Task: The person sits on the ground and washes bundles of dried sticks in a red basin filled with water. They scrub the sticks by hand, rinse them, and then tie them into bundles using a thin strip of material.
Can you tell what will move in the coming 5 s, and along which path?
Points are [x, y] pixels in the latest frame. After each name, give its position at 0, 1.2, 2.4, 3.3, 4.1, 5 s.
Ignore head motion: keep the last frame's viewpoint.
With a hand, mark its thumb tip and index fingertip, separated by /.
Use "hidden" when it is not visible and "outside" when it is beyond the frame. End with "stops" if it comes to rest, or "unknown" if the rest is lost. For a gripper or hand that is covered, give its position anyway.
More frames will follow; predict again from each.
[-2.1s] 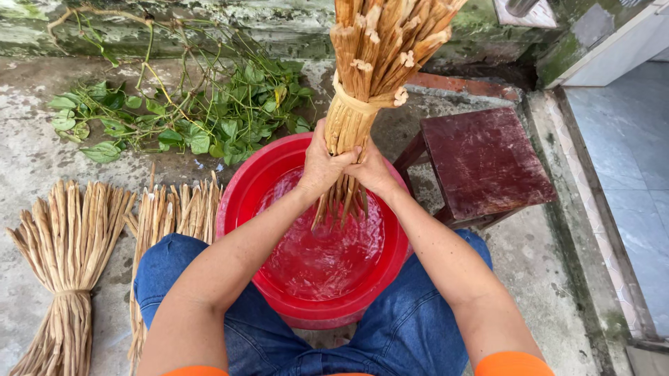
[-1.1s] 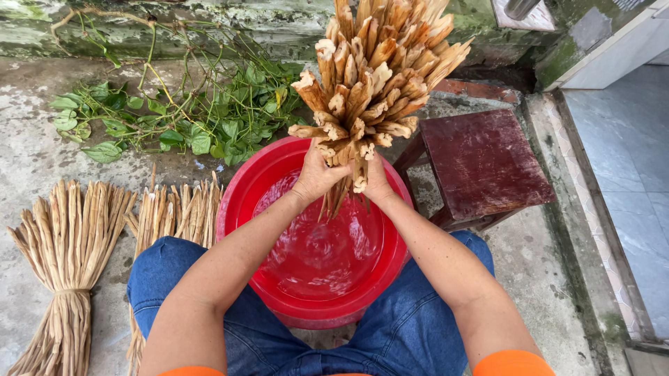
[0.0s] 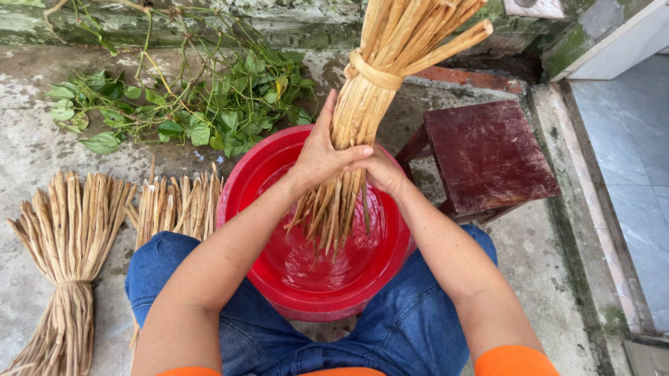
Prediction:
large tied bundle of dried sticks: [366, 94] [346, 122] [369, 124] [514, 180] outside outside
left hand: [371, 152]/[332, 91] [345, 103]/[329, 77] [373, 183]/[368, 139] [329, 153]/[319, 107] [305, 182]/[309, 152] [287, 199]/[294, 175]
right hand: [348, 166]/[339, 145] [326, 148]/[351, 104] [351, 125]/[375, 98] [512, 139]/[519, 142] outside outside

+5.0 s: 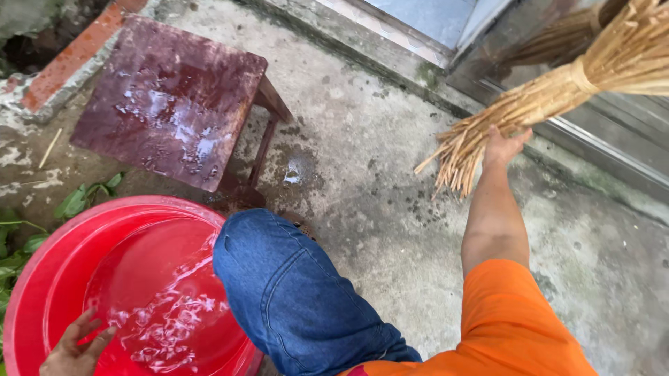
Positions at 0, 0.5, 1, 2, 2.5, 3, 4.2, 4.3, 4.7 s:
large tied bundle of dried sticks: [559, 89] [468, 129] stops
small bunch of loose dried sticks: hidden hidden hidden outside outside outside [139, 252] [150, 231] [165, 257]
left hand: [116, 328]/[93, 303] [58, 368]/[36, 341] outside outside outside outside [175, 300]/[184, 301] [173, 310]/[184, 313] [190, 302]/[210, 298]
right hand: [492, 122]/[540, 124] [422, 53]/[434, 38] [107, 219]/[86, 216] [149, 247]/[137, 243] [146, 246]/[129, 243] [158, 266]/[133, 261] [206, 267]/[213, 261] [208, 260]/[214, 246] [217, 278]/[220, 274]

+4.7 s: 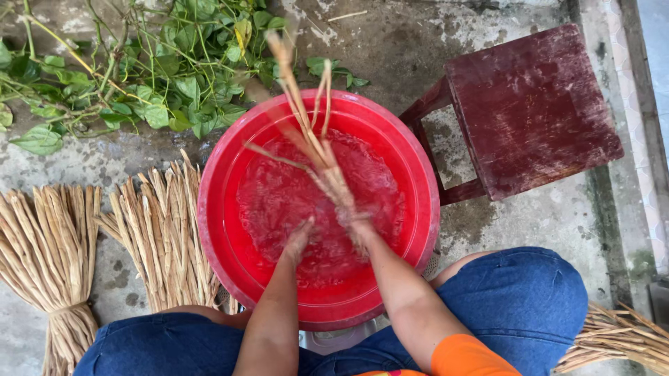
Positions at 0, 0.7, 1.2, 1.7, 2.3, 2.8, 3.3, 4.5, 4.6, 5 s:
small bunch of loose dried sticks: [326, 165] [304, 175] [375, 169] [349, 154] [373, 139] [368, 200] [355, 182] [366, 218] [351, 214] [346, 206]
left hand: [312, 213]/[314, 220] [321, 198]/[328, 205] [343, 237]/[339, 219] [333, 216]/[329, 197] [330, 226]/[319, 214] [319, 276]/[309, 255] [347, 220]/[346, 182] [337, 260]/[336, 257] [327, 253]/[330, 246] [334, 239]/[338, 242]
right hand: [339, 217]/[341, 215] [308, 228]/[312, 200] [361, 153]/[358, 155] [342, 148]/[336, 144] [390, 117]/[383, 106] [367, 187]/[365, 184] [356, 165]/[352, 162] [447, 127]/[416, 124] [449, 137]/[411, 125] [350, 160]/[342, 156]

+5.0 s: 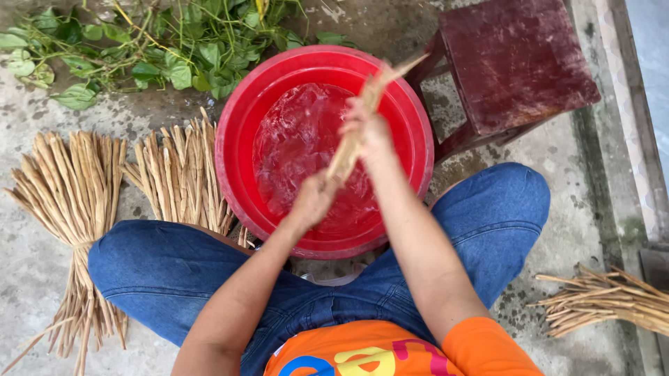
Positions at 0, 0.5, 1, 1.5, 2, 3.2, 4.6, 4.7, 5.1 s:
small bunch of loose dried sticks: [350, 146] [333, 129] [251, 109] [345, 116] [320, 135] [291, 124] [290, 109] [266, 104] [316, 118]
left hand: [338, 174]/[341, 180] [331, 159]/[338, 161] [259, 106]/[270, 108] [294, 144]/[288, 141] [311, 172]/[304, 170] [286, 135]/[307, 127] [303, 122]/[301, 123] [290, 115]/[285, 116] [330, 147]/[330, 145]
right hand: [355, 104]/[348, 102] [329, 118]/[322, 113] [300, 192]/[292, 153] [350, 172]/[356, 165] [342, 182]/[342, 178] [302, 155]/[299, 138] [321, 140]/[324, 124] [341, 144]/[330, 142] [332, 130]/[320, 150]

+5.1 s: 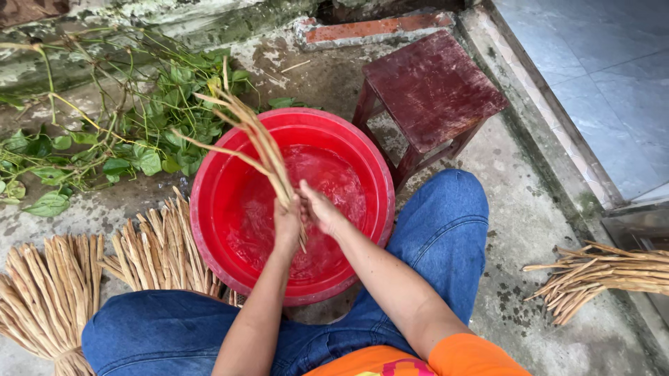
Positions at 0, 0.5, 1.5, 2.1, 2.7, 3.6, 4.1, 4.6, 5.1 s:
small bunch of loose dried sticks: [278, 172] [312, 169] [294, 178] [310, 152] [296, 177] [306, 179] [283, 195] [285, 199] [295, 195]
left hand: [297, 195]/[297, 194] [292, 196]/[308, 191] [295, 188]/[301, 178] [289, 175]/[293, 163] [282, 183]/[306, 179] [301, 193]/[322, 210] [264, 181]/[300, 180] [269, 187]/[292, 182] [283, 189]/[302, 198]
right hand: [295, 179]/[289, 200] [297, 172]/[294, 179] [296, 175]/[302, 162] [296, 156]/[294, 158] [282, 176]/[293, 163] [297, 167]/[292, 163] [278, 190]/[276, 185] [280, 193]/[276, 174] [283, 182]/[280, 167]

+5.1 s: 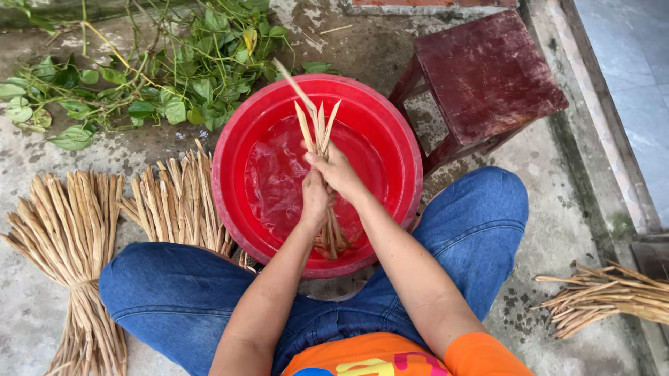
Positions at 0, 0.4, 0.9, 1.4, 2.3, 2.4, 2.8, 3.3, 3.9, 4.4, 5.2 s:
small bunch of loose dried sticks: [322, 167] [353, 170] [355, 174] [267, 129] [351, 135] [350, 135] [310, 138] [310, 143] [272, 124] [267, 121] [360, 147]
left hand: [310, 159]/[328, 172] [356, 178]/[360, 187] [354, 180]/[357, 197] [271, 118]/[285, 131] [338, 183]/[336, 174] [333, 182]/[332, 176] [320, 166]/[319, 170] [321, 172]/[323, 169] [303, 151]/[298, 143] [309, 159]/[299, 143] [352, 196]/[350, 216]
right hand: [313, 152]/[310, 136] [365, 112]/[348, 118] [380, 110]/[366, 114] [292, 211]/[286, 186] [334, 137]/[334, 131] [349, 126]/[344, 122] [328, 149]/[324, 144] [337, 151]/[338, 151] [338, 183]/[315, 191] [338, 184]/[317, 190] [358, 117]/[350, 124]

